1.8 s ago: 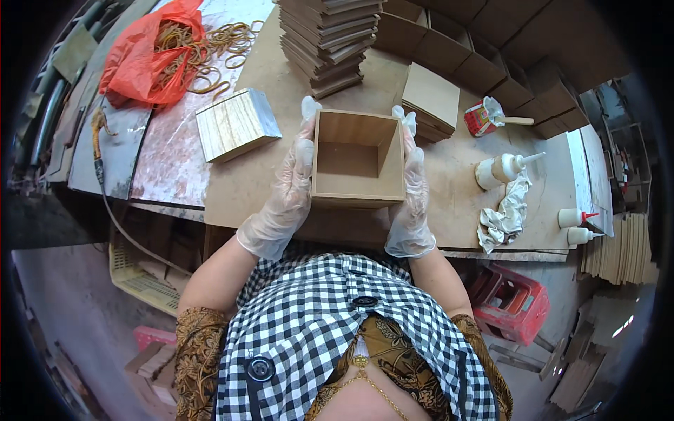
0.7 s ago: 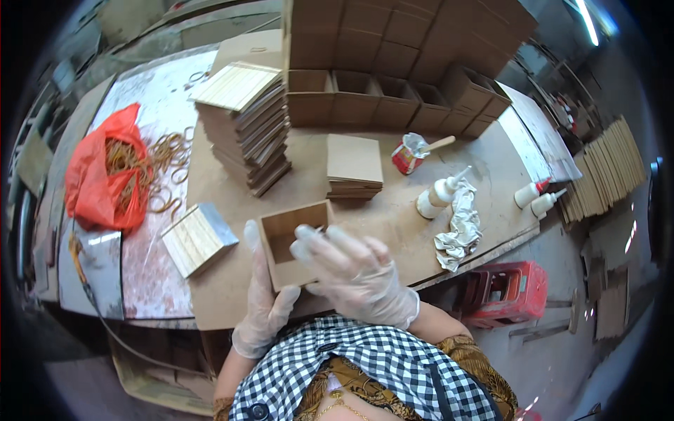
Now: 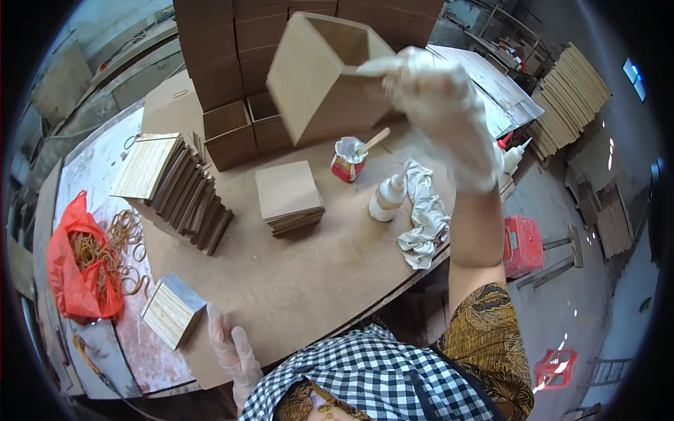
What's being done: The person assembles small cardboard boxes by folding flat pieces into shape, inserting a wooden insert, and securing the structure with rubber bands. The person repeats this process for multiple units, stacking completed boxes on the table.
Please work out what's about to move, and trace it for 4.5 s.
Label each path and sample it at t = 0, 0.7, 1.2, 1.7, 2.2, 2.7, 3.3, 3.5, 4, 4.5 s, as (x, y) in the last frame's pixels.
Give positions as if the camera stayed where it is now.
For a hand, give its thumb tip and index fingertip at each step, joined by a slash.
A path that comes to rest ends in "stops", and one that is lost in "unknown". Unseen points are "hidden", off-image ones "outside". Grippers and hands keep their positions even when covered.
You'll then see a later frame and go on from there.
open-top wooden box: (329, 76) (365, 71) (362, 70) (362, 71) (361, 71) (362, 71) (375, 69) stops
left hand: (235, 333)/(213, 315) (240, 333)/(221, 317) (240, 335)/(224, 316) (240, 334)/(227, 313) (241, 334)/(228, 313) (240, 332)/(230, 312) (246, 325)/(228, 306) (223, 322)/(198, 302) (261, 324)/(246, 289) (196, 339)/(152, 279)
right hand: (390, 84)/(372, 69) (381, 72)/(379, 65) (376, 70)/(376, 64) (378, 71)/(377, 64) (376, 71)/(376, 62) (376, 70)/(376, 63) (403, 47)/(409, 28) (400, 106)/(391, 83) (317, 269)/(318, 275) (269, 328)/(247, 303)

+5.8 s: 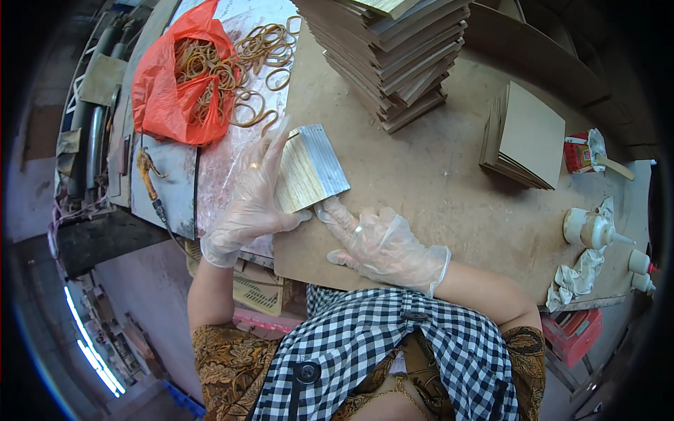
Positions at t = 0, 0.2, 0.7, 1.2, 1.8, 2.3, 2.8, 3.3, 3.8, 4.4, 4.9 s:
grooved light wooden panel: (299, 173) (299, 173) (298, 175) (297, 175) (295, 175) (277, 201) (363, 244) (412, 248) (486, 254) (483, 256) (426, 246)
grooved light wooden panel: hidden hidden hidden hidden hidden hidden hidden hidden (507, 250) (494, 253) (448, 239)
left hand: (299, 215)/(284, 126) (299, 218)/(284, 128) (298, 218)/(283, 130) (297, 215)/(284, 128) (295, 216)/(278, 127) (313, 251)/(259, 175) (392, 289)/(317, 197) (416, 310)/(401, 203) (461, 295)/(522, 212) (451, 287)/(515, 206) (402, 288)/(445, 198)
right hand: (339, 259)/(329, 207) (339, 258)/(329, 208) (339, 258)/(330, 211) (338, 259)/(330, 211) (337, 258)/(329, 209) (346, 254)/(336, 222) (350, 282)/(352, 189) (406, 309)/(424, 198) (464, 314)/(527, 212) (470, 305)/(566, 249) (468, 302)/(558, 250)

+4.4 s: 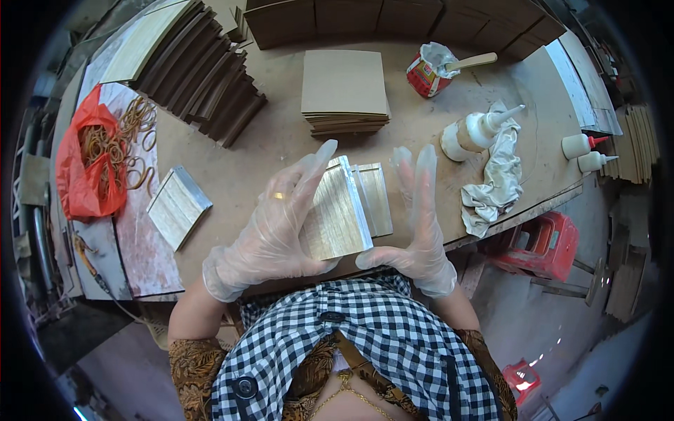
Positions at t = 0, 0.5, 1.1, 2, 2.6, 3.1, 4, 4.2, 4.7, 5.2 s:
grooved light wooden panel: (331, 210) (280, 227) (233, 256) (230, 264) (237, 261) (229, 265) stops
grooved light wooden panel: (356, 205) (311, 214) (285, 224) stops
thin brown square board: (344, 82) (344, 82) (344, 82) (343, 78) (347, 76) (248, 149) (241, 198) (244, 199) (245, 203) (243, 205)
left hand: (331, 256)/(332, 148) (291, 276)/(275, 177) (251, 296)/(225, 219) (250, 306)/(213, 257) (251, 303)/(219, 259) (245, 307)/(207, 260) (248, 308)/(210, 254) (255, 309)/(216, 247) (259, 302)/(222, 238) (257, 299)/(225, 239)
right hand: (360, 267)/(430, 160) (361, 265)/(420, 167) (352, 237)/(396, 140) (344, 119)/(334, 28) (358, 110)/(338, 41) (275, 134)/(255, 119) (249, 190)/(236, 176) (250, 192)/(239, 178) (254, 196)/(240, 182) (254, 195)/(235, 183)

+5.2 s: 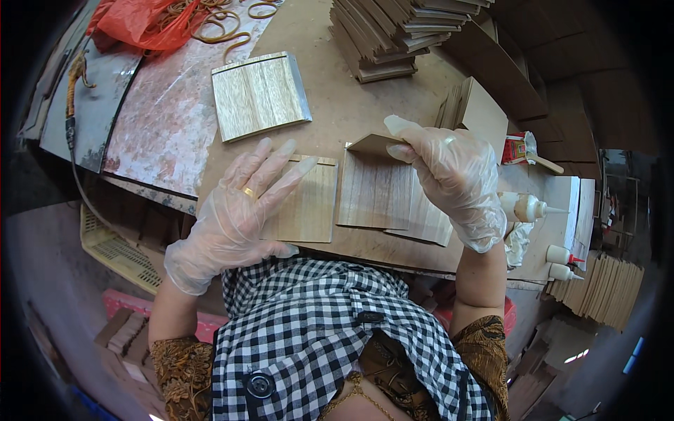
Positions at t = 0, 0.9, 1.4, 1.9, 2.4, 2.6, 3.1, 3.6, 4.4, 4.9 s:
left hand: (279, 250)/(307, 166) (281, 255)/(303, 170) (284, 257)/(301, 175) (285, 259)/(308, 169) (286, 261)/(308, 171) (286, 262)/(306, 172) (335, 253)/(339, 126) (341, 245)/(335, 124) (340, 243)/(336, 119) (326, 242)/(326, 124)
right hand: (395, 147)/(402, 125) (391, 157)/(390, 128) (389, 158)/(391, 136) (394, 166)/(390, 147) (391, 155)/(393, 140) (392, 146)/(393, 134) (389, 135)/(397, 127) (380, 138)/(388, 127) (380, 140)/(390, 129) (380, 141)/(391, 134)

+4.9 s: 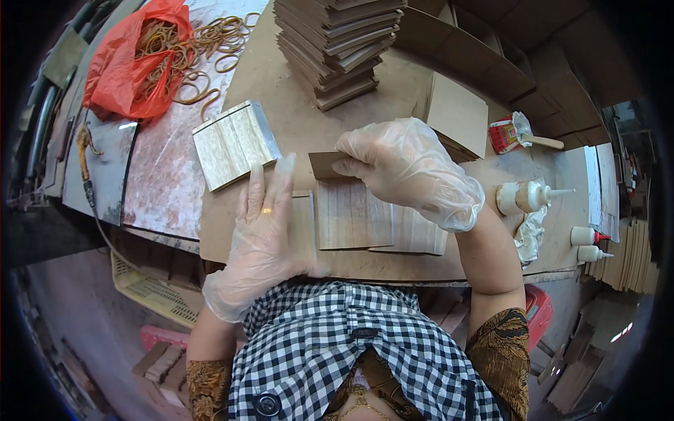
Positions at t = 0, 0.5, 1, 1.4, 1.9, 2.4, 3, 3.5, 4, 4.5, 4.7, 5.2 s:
grooved light wooden panel: (282, 227) (235, 241) (228, 239) (261, 244) (275, 231) (288, 232) stops
thin brown square board: (343, 165) (321, 163) (375, 133) (428, 140) (314, 170) (260, 190) stops
left hand: (318, 266)/(292, 161) (258, 277)/(243, 184) (245, 280)/(216, 184) (278, 287)/(267, 191) (271, 251)/(243, 187) (266, 247)/(254, 223) (271, 250)/(259, 225) (271, 249)/(263, 225) stops
right hand: (342, 166)/(355, 155) (321, 162)/(334, 153) (389, 135)/(380, 113) (443, 130)/(441, 118) (337, 170)/(322, 143) (274, 191)/(266, 176) (265, 186)/(261, 175) (272, 191)/(259, 175) (269, 192)/(261, 182) (273, 201)/(258, 180) (277, 199)/(260, 181) (272, 192)/(256, 179)

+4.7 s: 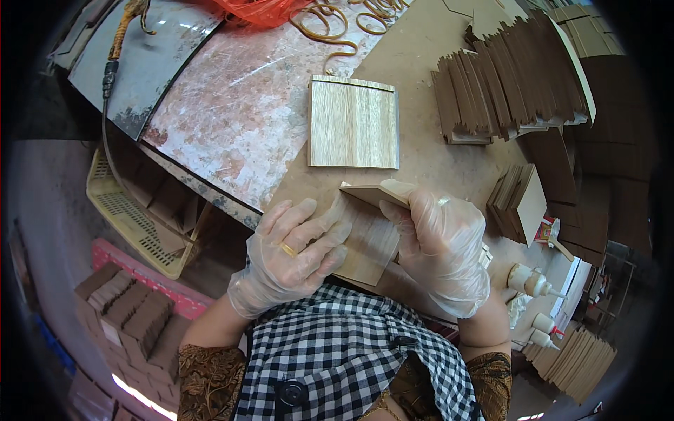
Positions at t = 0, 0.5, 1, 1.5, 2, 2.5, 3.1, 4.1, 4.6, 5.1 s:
grooved light wooden panel: (421, 243) (421, 243) (421, 243) (421, 243) (421, 243) (430, 234) (432, 262) (425, 309) (403, 282) (442, 263)
thin brown square board: (380, 197) (380, 195) (378, 203) (376, 204) (384, 193) (380, 189) (387, 191) (391, 207) (381, 215) (388, 203)
left hand: (334, 250)/(342, 229) (336, 250)/(342, 229) (336, 251)/(343, 230) (333, 255)/(347, 222) (352, 181)/(368, 179) (354, 178)/(364, 175) (357, 180)/(375, 175) (347, 187)/(381, 192) (341, 195)/(370, 201) (349, 187)/(381, 181)
right hand: (392, 215)/(396, 195) (392, 206)/(390, 189) (393, 217)/(390, 203) (387, 216)/(388, 201) (442, 252)/(500, 169) (421, 272)/(475, 189) (424, 281)/(466, 216) (472, 328)/(491, 237) (403, 338)/(423, 271) (441, 292)/(477, 275)

